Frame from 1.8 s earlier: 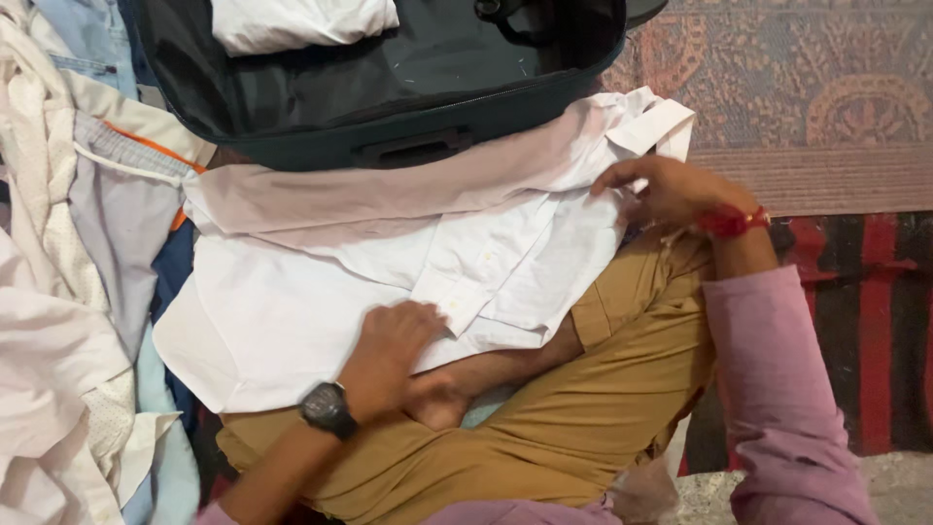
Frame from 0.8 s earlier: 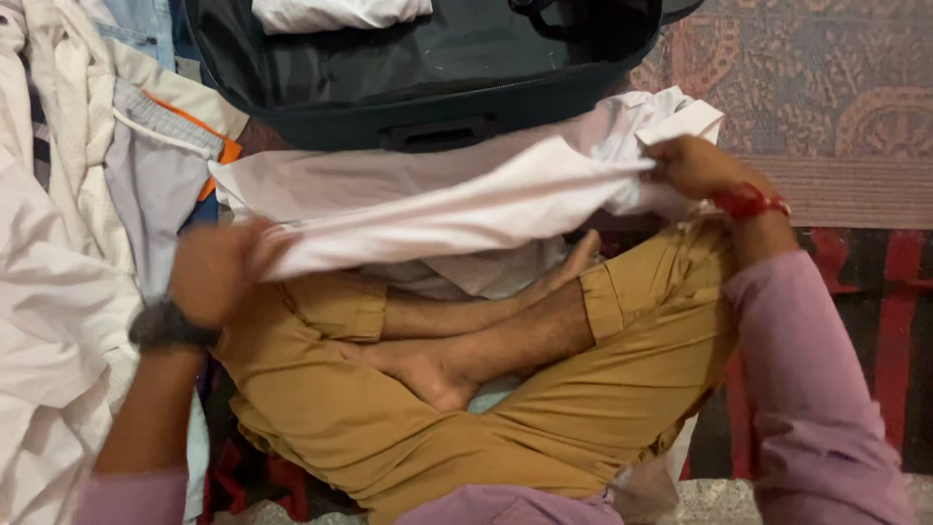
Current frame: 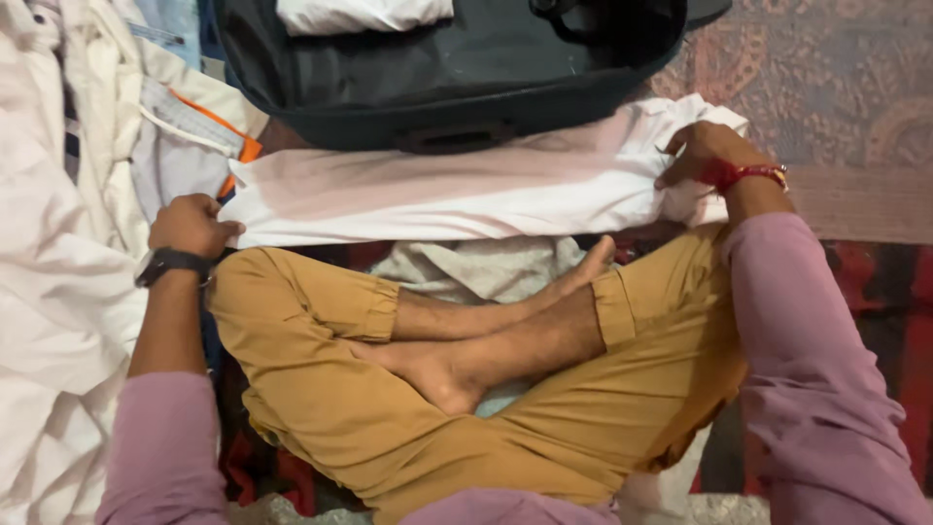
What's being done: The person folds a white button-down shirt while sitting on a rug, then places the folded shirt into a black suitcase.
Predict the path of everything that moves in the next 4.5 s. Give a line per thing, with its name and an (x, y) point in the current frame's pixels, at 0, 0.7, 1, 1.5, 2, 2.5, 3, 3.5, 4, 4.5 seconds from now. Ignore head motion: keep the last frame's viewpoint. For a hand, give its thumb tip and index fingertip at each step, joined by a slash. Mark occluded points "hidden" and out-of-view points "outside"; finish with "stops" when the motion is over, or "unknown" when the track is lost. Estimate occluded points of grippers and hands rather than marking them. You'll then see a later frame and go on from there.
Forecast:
white button-down shirt: (466, 190) (432, 204) (429, 210) (428, 204) (434, 204) (461, 196) (456, 210) (456, 210) (444, 197) (463, 195)
black suitcase: (445, 64) (445, 64) (445, 64) (445, 64) (445, 64) (445, 64) (400, 75) (364, 67) (367, 56) (367, 56)
left hand: (238, 231)/(216, 218) (634, 202)/(636, 158) (607, 224)/(612, 208) (614, 212)/(611, 205) (639, 147)/(629, 146) (466, 255)/(427, 197) (193, 166)/(185, 161) (163, 118)/(212, 121) (234, 180)/(215, 171) (352, 245)/(315, 193)
right hand: (663, 186)/(669, 148) (657, 169)/(642, 141) (649, 157)/(673, 143) (659, 176)/(658, 161) (666, 165)/(673, 162) (670, 177)/(691, 172) (575, 120)/(623, 39) (554, 131)/(587, 73) (590, 132)/(593, 115) (493, 239)/(488, 180)

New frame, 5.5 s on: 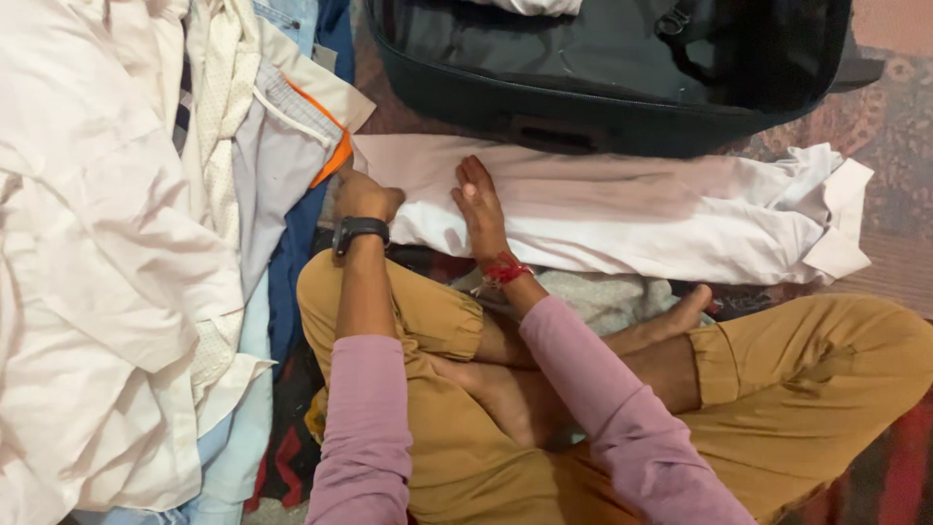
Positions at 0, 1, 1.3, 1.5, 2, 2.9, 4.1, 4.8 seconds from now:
white button-down shirt: (598, 209) (659, 216) (656, 221) (659, 217) (650, 220) (623, 219) (612, 232) (638, 224)
left hand: (394, 192)/(347, 176) (498, 193)/(486, 177) (501, 209)/(479, 199) (500, 194)/(490, 197) (493, 192)/(493, 187) (461, 194)/(448, 170) (535, 227)/(536, 215) (567, 285)/(512, 225)
right hand: (474, 186)/(472, 161) (534, 203)/(550, 173) (563, 197)/(599, 157) (537, 247)/(550, 236) (505, 310)/(506, 302) (534, 277)/(550, 237) (619, 218)/(609, 161) (620, 265)/(616, 245)

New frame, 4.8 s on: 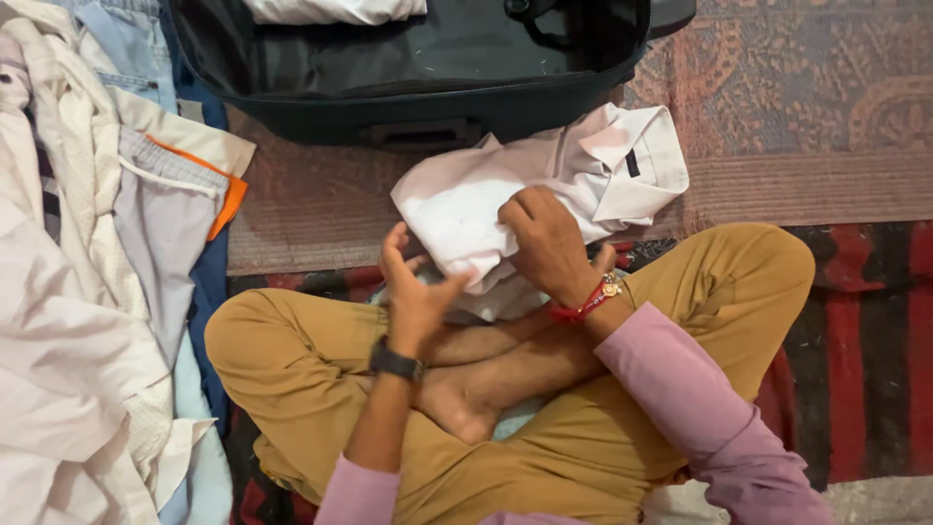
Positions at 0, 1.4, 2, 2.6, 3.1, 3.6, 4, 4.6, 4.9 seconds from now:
white button-down shirt: (525, 197) (513, 213) (508, 206) (432, 271) (434, 267) (439, 256) (443, 247) stops
left hand: (469, 268)/(406, 225) (508, 254)/(515, 225) (450, 208)/(445, 192) (414, 338)/(392, 306) (377, 241)/(371, 219) (375, 204)/(364, 197) (379, 205)/(357, 182) (449, 302)/(421, 206) (394, 228)/(366, 226)
right hand: (512, 239)/(499, 220) (560, 214)/(562, 182) (488, 281)/(469, 248) (470, 304)/(474, 287) (455, 218)/(477, 190) (461, 220)/(464, 204) (484, 197)/(487, 188) (492, 296)/(477, 216) (503, 225)/(514, 220)

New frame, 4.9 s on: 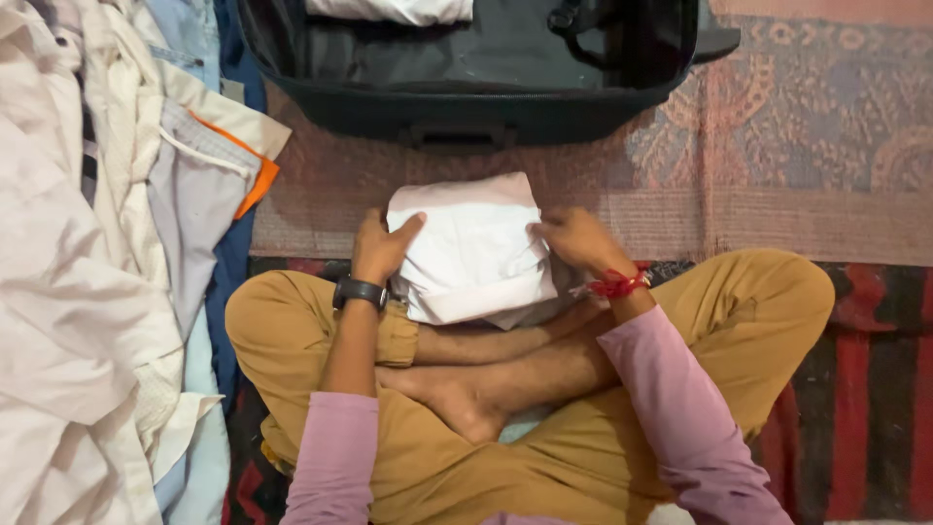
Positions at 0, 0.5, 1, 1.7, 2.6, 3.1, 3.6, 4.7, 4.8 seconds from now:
white button-down shirt: (471, 248) (419, 200) (438, 216) (479, 209) (476, 215) (477, 217) (475, 226) stops
left hand: (419, 219)/(391, 215) (364, 187)/(322, 160) (464, 238)/(475, 213) (396, 194)/(386, 197) (408, 199)/(408, 184) (381, 180)/(382, 171) (403, 192)/(399, 181) (397, 183)/(370, 159) (393, 183)/(365, 166)
right hand: (529, 226)/(538, 223) (502, 192)/(515, 170) (478, 198)/(480, 199) (540, 170)/(513, 174) (531, 171)/(512, 176) (526, 174)/(507, 178) (536, 172)/(531, 170) (527, 164)/(530, 161) (527, 164)/(533, 158)

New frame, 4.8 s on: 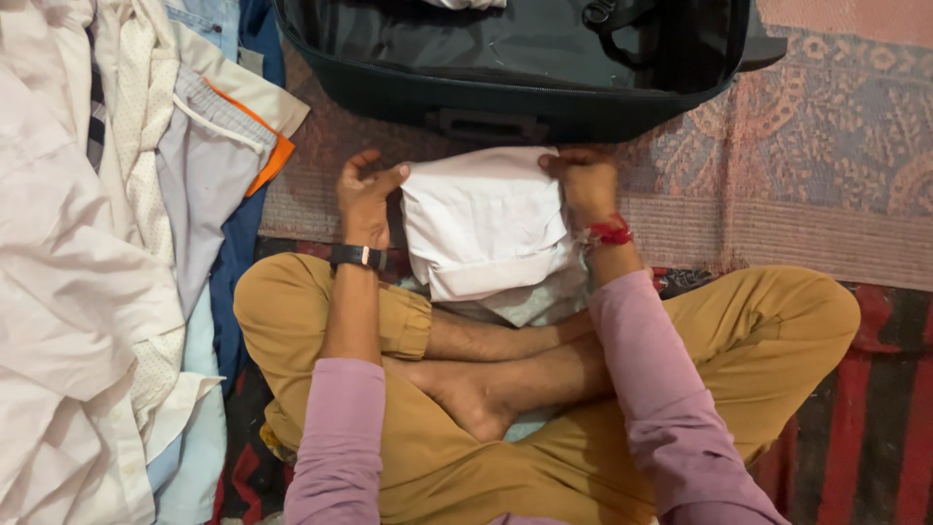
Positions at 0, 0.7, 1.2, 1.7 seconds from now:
left hand: (406, 171)/(377, 151) (403, 173)/(384, 174) (421, 174)/(391, 153) (403, 210)/(387, 229)
right hand: (544, 159)/(551, 153) (561, 148)/(565, 144) (577, 155)/(580, 173) (558, 186)/(574, 204)

